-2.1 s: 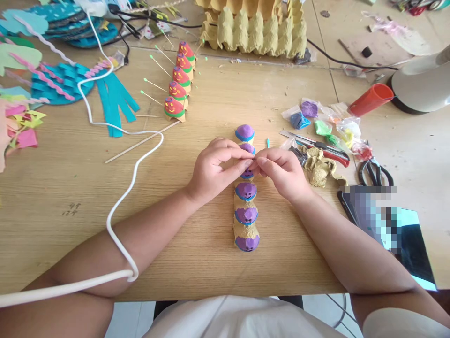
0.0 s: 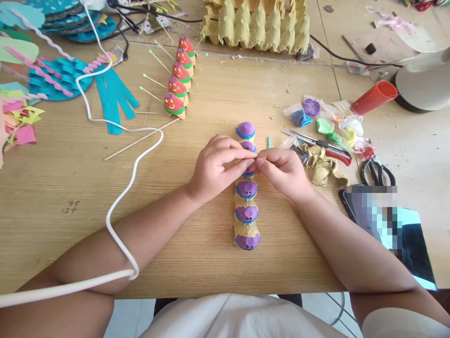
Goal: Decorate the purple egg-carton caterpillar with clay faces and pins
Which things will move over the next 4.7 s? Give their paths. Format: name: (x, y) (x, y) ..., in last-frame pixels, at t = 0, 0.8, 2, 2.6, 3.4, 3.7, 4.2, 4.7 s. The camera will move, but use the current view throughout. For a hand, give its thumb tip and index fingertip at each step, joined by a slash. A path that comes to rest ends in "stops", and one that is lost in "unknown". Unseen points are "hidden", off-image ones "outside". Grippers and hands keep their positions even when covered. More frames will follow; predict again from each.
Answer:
left hand: (251, 158)/(257, 157) (251, 159)/(257, 157) (252, 160)/(256, 159) (252, 160)/(256, 160) (251, 160)/(258, 160) (252, 160)/(258, 159) (253, 161)/(257, 160) (244, 149)/(250, 147)

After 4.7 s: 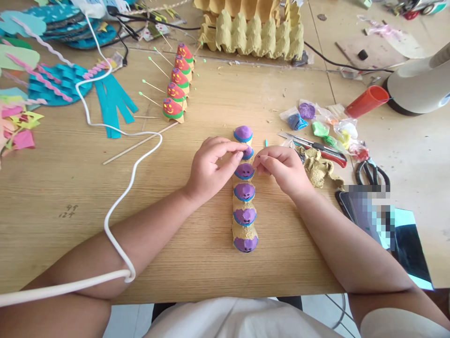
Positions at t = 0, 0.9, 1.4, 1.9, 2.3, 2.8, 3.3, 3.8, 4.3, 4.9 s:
tiny black clay piece: (259, 160) (251, 151) (252, 151) hidden hidden hidden hidden hidden hidden (259, 150)
right hand: (257, 159)/(254, 168) (250, 155)/(249, 148) (249, 155)/(249, 148) (251, 155)/(249, 148) (251, 156)/(249, 148) (250, 155)/(249, 148) (260, 149)/(254, 148) (257, 141)/(262, 147) (259, 142)/(259, 149) (253, 145)/(258, 151)

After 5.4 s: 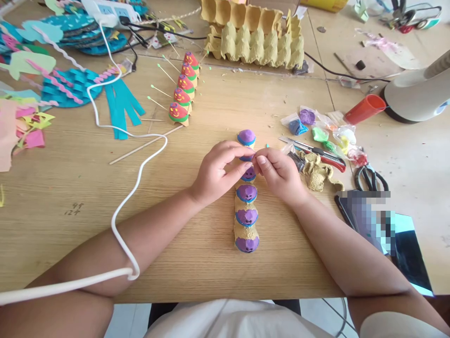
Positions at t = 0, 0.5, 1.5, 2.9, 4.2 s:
left hand: (250, 162)/(255, 153) (254, 165)/(252, 161) (252, 161)/(251, 163) (248, 158)/(251, 154) (246, 155)/(247, 151)
right hand: (256, 157)/(253, 167) (254, 162)/(249, 169) (251, 167)/(246, 165) (263, 153)/(258, 166) (266, 145)/(263, 158)

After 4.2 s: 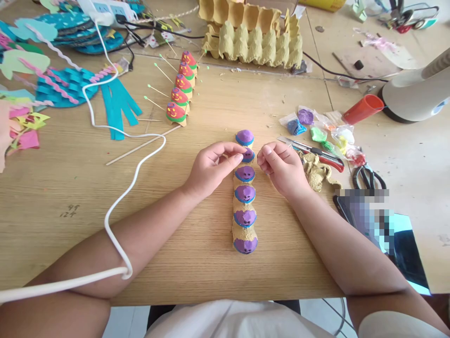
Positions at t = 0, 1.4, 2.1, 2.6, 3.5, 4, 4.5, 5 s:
left hand: (244, 155)/(245, 151) (243, 155)/(245, 151) (243, 155)/(244, 151) (243, 154)/(243, 151) (253, 169)/(253, 166) (249, 161)/(249, 162) (249, 160)/(249, 159) (248, 159)/(249, 155)
right hand: (263, 145)/(261, 159) (254, 153)/(256, 162) (252, 156)/(254, 160) (256, 153)/(257, 162) (249, 162)/(254, 178) (257, 156)/(252, 161) (251, 162)/(250, 161) (256, 155)/(257, 160)

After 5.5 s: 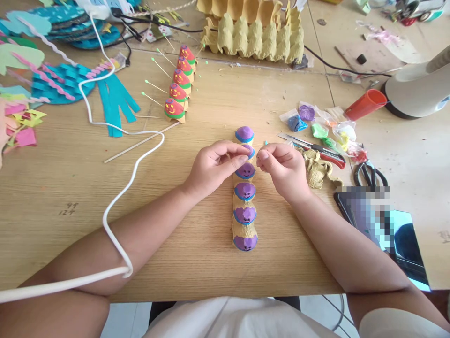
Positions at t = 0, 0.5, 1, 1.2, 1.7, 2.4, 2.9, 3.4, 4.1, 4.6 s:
left hand: (249, 157)/(250, 153) (254, 163)/(252, 161) (251, 156)/(247, 159) (252, 158)/(248, 160) (240, 150)/(244, 144) (237, 154)/(246, 143) stops
right hand: (257, 150)/(259, 163) (249, 157)/(253, 167) (254, 154)/(253, 156) (250, 158)/(252, 158) (247, 155)/(251, 157) (248, 155)/(250, 159) (247, 155)/(251, 159) (248, 151)/(255, 156) (248, 159)/(245, 146) (248, 156)/(244, 149)

